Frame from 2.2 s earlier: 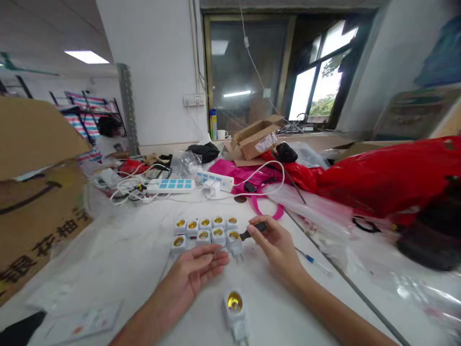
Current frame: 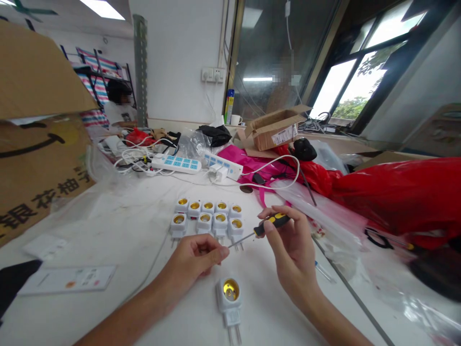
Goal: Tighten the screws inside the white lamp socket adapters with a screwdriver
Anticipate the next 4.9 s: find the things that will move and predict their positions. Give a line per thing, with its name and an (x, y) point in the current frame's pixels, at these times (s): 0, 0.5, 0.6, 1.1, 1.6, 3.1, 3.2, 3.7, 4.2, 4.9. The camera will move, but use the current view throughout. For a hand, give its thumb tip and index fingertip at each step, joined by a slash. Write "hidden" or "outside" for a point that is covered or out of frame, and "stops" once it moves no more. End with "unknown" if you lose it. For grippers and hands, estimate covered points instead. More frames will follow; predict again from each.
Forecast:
black and yellow screwdriver: (259, 230) (237, 213) (237, 217) (242, 231) (241, 230) (244, 228) (244, 229) (253, 231) (261, 234) (251, 245)
left hand: (234, 248)/(222, 257) (235, 257)/(221, 267) (235, 263)/(223, 271) (246, 282)/(233, 290) (244, 275)/(236, 289) (236, 284)/(232, 278) (237, 284)/(233, 276) (239, 277)/(230, 271) (238, 281)/(236, 266) (238, 323)/(231, 277)
right hand: (267, 222)/(271, 210) (233, 204)/(240, 180) (233, 208)/(240, 184) (235, 226)/(243, 193) (233, 227)/(244, 193) (235, 223)/(244, 192) (237, 222)/(243, 192) (250, 222)/(263, 193) (257, 228)/(269, 200) (246, 241)/(254, 213)

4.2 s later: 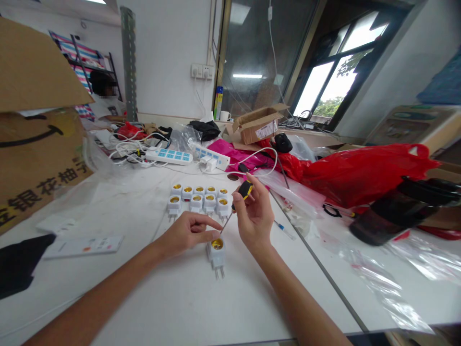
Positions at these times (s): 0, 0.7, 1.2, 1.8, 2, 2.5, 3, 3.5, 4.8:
black and yellow screwdriver: (238, 200) (232, 208) (227, 211) (224, 211) (224, 211) (221, 211) (220, 211) (221, 210) (226, 219)
left hand: (223, 235)/(222, 231) (222, 263)/(218, 239) (222, 262)/(218, 239) (220, 263)/(218, 240) (220, 263)/(218, 239) (226, 239)/(223, 238) (225, 239)/(219, 244) (226, 239)/(208, 246) (227, 270)/(226, 243)
right hand: (236, 196)/(244, 176) (229, 207)/(234, 185) (224, 211)/(227, 189) (222, 211)/(223, 189) (221, 211)/(221, 190) (219, 213)/(218, 191) (222, 215)/(215, 192) (219, 214)/(216, 195) (219, 224)/(221, 222)

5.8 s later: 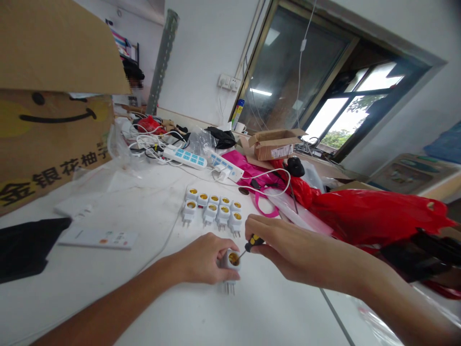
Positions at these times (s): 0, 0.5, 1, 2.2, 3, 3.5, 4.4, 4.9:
black and yellow screwdriver: (250, 245) (250, 246) (249, 242) (251, 239) (251, 239) (248, 241) (255, 236) (252, 200)
white lamp socket adapter: (231, 266) (231, 266) (231, 266) (231, 267) (231, 268) (231, 266) (231, 267) (224, 260)
left hand: (239, 285)/(238, 260) (239, 282)/(238, 260) (239, 281)/(237, 261) (239, 281)/(236, 260) (239, 282)/(238, 258) (239, 281)/(238, 260) (237, 280)/(238, 260) (225, 269)/(233, 247)
right hand: (257, 248)/(253, 249) (254, 252)/(253, 251) (250, 246)/(253, 244) (255, 237)/(241, 222) (257, 231)/(246, 221) (245, 242)/(242, 232) (247, 242)/(247, 224) (258, 181)/(252, 180)

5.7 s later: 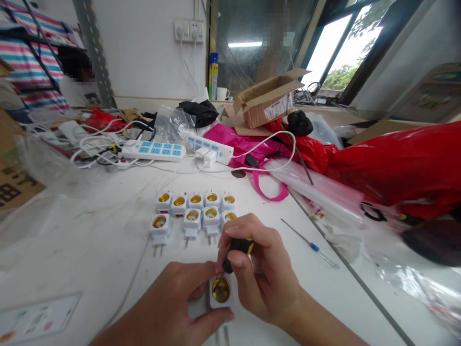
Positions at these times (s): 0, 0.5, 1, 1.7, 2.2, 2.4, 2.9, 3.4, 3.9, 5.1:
black and yellow screwdriver: (232, 258) (229, 275) (252, 246) (248, 237) (242, 220) (251, 231) (235, 251) (234, 252) (237, 253) (253, 220)
left hand: (225, 311)/(222, 291) (228, 308)/(224, 299) (228, 318)/(225, 261) (184, 240)/(195, 224) (190, 244)/(196, 213) (195, 235)/(197, 215) (207, 235)/(195, 245) (209, 243)/(209, 254) (234, 341)/(222, 276) (210, 251)/(207, 248)
right hand: (227, 258)/(225, 236) (224, 288)/(216, 256) (273, 220)/(263, 210) (271, 203)/(261, 202) (263, 197)/(262, 201) (270, 197)/(267, 202) (229, 236)/(236, 228) (228, 236)/(236, 229) (229, 235)/(235, 227) (270, 188)/(270, 196)

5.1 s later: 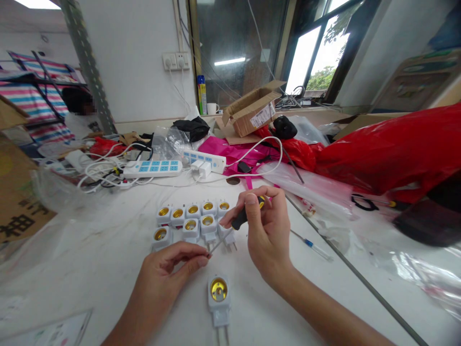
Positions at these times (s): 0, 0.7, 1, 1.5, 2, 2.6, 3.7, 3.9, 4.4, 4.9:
black and yellow screwdriver: (238, 221) (238, 222) (237, 221) (236, 220) (226, 218) (229, 221) (227, 236) (226, 237) (225, 238) (223, 243)
left hand: (208, 256)/(206, 254) (210, 255)/(201, 260) (211, 253)/(200, 255) (204, 247)/(196, 253) (198, 241)/(190, 245) (189, 233)/(197, 239) (213, 259)/(221, 274) (212, 260)/(223, 272) (213, 260)/(222, 271) (216, 278)/(216, 272)
right hand: (248, 192)/(251, 199) (249, 193)/(255, 198) (250, 192)/(255, 198) (252, 194)/(255, 199) (231, 210)/(236, 200) (235, 209)/(238, 196) (220, 238)/(217, 207) (218, 239)/(214, 211) (215, 245)/(211, 214) (212, 254)/(208, 224)

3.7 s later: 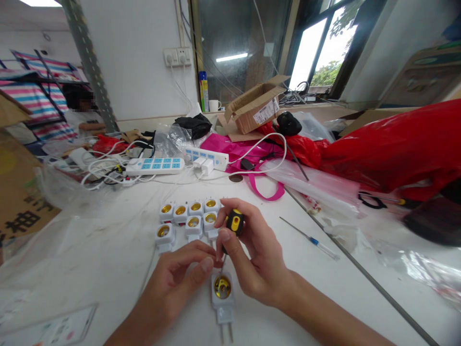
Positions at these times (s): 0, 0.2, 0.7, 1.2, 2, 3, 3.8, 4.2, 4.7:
black and yellow screwdriver: (231, 233) (230, 234) (229, 235) (227, 240) (220, 243) (222, 251) (227, 260) (227, 261) (227, 265)
white lamp socket adapter: (223, 298) (223, 298) (223, 298) (223, 297) (223, 298) (226, 292) (231, 285) stops
left hand: (217, 256)/(225, 271) (216, 257)/(227, 269) (217, 257)/(226, 268) (219, 275)/(220, 269) (222, 272)/(219, 281) (229, 281)/(227, 274) (238, 285)/(236, 270) (238, 287)/(237, 261) (237, 286)/(235, 262)
right hand: (224, 235)/(221, 203) (222, 236)/(218, 207) (219, 242)/(215, 211) (216, 251)/(212, 221) (217, 256)/(202, 220) (226, 252)/(202, 230) (219, 265)/(214, 246) (219, 261)/(221, 246) (222, 267)/(218, 241)

